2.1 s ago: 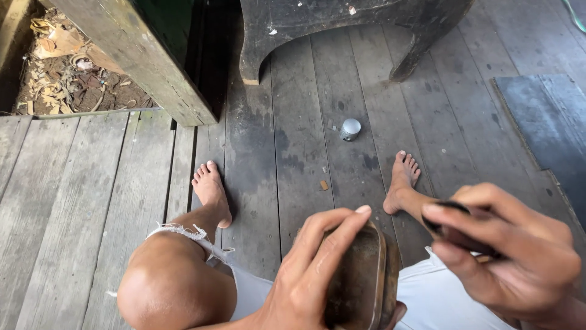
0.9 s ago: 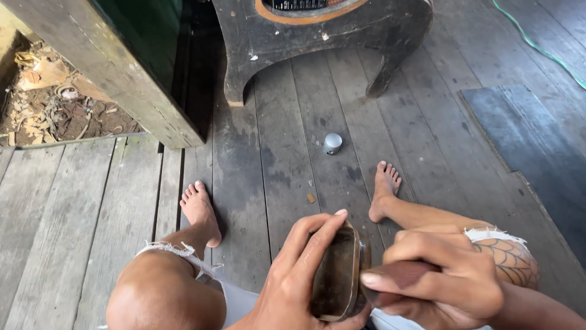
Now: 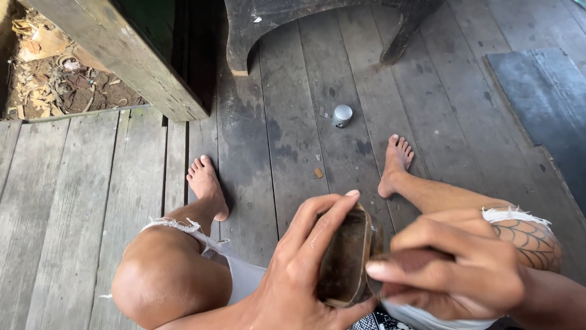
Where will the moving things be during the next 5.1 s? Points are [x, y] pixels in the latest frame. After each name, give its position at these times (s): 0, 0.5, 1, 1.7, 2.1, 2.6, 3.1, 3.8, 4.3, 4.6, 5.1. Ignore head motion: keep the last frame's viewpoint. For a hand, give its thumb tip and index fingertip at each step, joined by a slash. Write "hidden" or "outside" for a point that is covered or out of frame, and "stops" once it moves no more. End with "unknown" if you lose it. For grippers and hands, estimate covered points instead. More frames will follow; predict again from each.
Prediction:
rolled reddish-brown sandpaper: [408, 267] [408, 262] [398, 245] [397, 251] [416, 256] [404, 240] [402, 249] [410, 261] [405, 256] [403, 243] [404, 243]
right hand: [384, 294]/[379, 269] [389, 293]/[380, 266] [382, 264]/[372, 239] [380, 276]/[373, 251] [396, 279]/[389, 256] [386, 256]/[376, 231] [388, 269]/[378, 247] [394, 283]/[386, 260] [393, 276]/[384, 253] [389, 261]/[381, 239] [388, 255]/[380, 231]

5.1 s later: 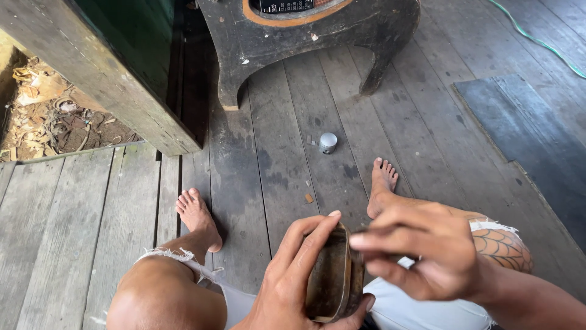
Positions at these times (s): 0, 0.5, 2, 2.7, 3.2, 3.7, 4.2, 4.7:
rolled reddish-brown sandpaper: [381, 251] [379, 252] [382, 232] [376, 266] [377, 263] [382, 273] [388, 283] [382, 290]
right hand: [368, 263]/[359, 241] [368, 270]/[357, 247] [370, 246]/[358, 228] [371, 288]/[357, 268] [375, 284]/[359, 265] [494, 269]/[515, 279] [385, 303]/[366, 276] [376, 309]/[366, 282]

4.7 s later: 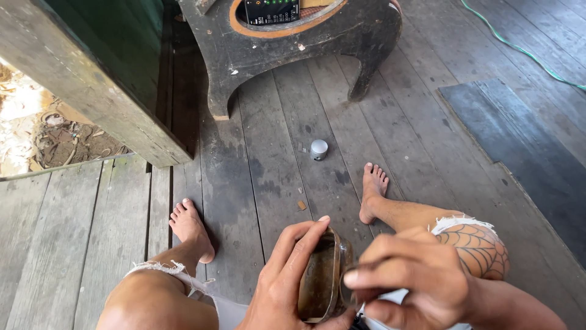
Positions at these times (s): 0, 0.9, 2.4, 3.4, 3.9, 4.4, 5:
rolled reddish-brown sandpaper: [368, 288] [378, 251] [369, 278] [364, 266] [373, 270] [379, 250] [365, 257]
left hand: [352, 311]/[328, 223] [356, 301]/[330, 219] [353, 301]/[327, 222] [355, 304]/[328, 223] [354, 303]/[327, 221] [355, 303]/[328, 223] [354, 298]/[326, 221]
right hand: [363, 307]/[352, 281] [361, 265]/[353, 240] [368, 296]/[352, 271] [360, 286]/[347, 260] [368, 283]/[352, 259] [366, 261]/[354, 236] [357, 274]/[344, 249]

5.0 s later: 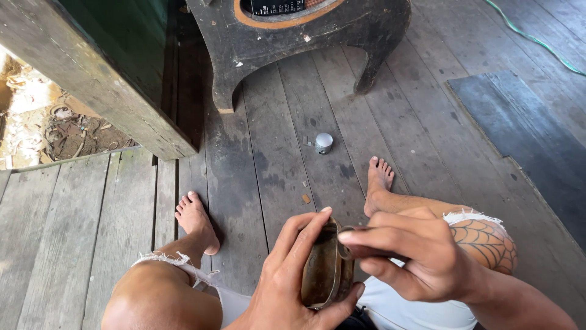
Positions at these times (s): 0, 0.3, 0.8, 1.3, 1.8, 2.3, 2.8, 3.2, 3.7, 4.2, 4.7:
rolled reddish-brown sandpaper: [368, 248] [372, 264] [371, 278] [371, 272] [364, 258] [370, 238] [373, 234] [367, 249] [369, 222] [374, 233] [361, 260]
right hand: [360, 265]/[347, 240] [368, 280]/[352, 254] [374, 294]/[356, 268] [367, 287]/[354, 262] [355, 270]/[338, 247] [353, 247]/[340, 222] [358, 248]/[348, 218] [355, 263]/[343, 239] [353, 233]/[345, 208] [356, 241]/[347, 218] [352, 274]/[338, 247]

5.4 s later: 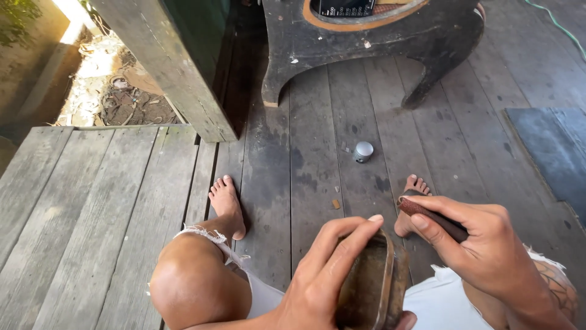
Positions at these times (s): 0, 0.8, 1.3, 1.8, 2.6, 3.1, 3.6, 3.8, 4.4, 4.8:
rusty rectangular metal container: [371, 282] [366, 276] [360, 265] [366, 265] [371, 285] [372, 286] [372, 287] [371, 286] [373, 282] [373, 279]
rolled reddish-brown sandpaper: [432, 217] [430, 224] [450, 297] [408, 243] [413, 273] [413, 274] [413, 274] [414, 279] [410, 309] [409, 304]
left hand: [410, 319]/[379, 222] [359, 265]/[369, 224] [397, 299]/[365, 203] [395, 299]/[381, 216] [404, 317]/[385, 229] [405, 318]/[386, 228] [406, 317]/[386, 229] [404, 319]/[386, 230] [411, 328]/[387, 231] [410, 321]/[383, 228]
right hand: [415, 228]/[408, 206] [417, 236]/[406, 210] [448, 312]/[423, 270] [394, 247]/[383, 220] [411, 289]/[395, 257] [413, 292]/[396, 257] [412, 292]/[396, 257] [413, 299]/[397, 263] outside/[390, 294] [409, 325]/[386, 291]

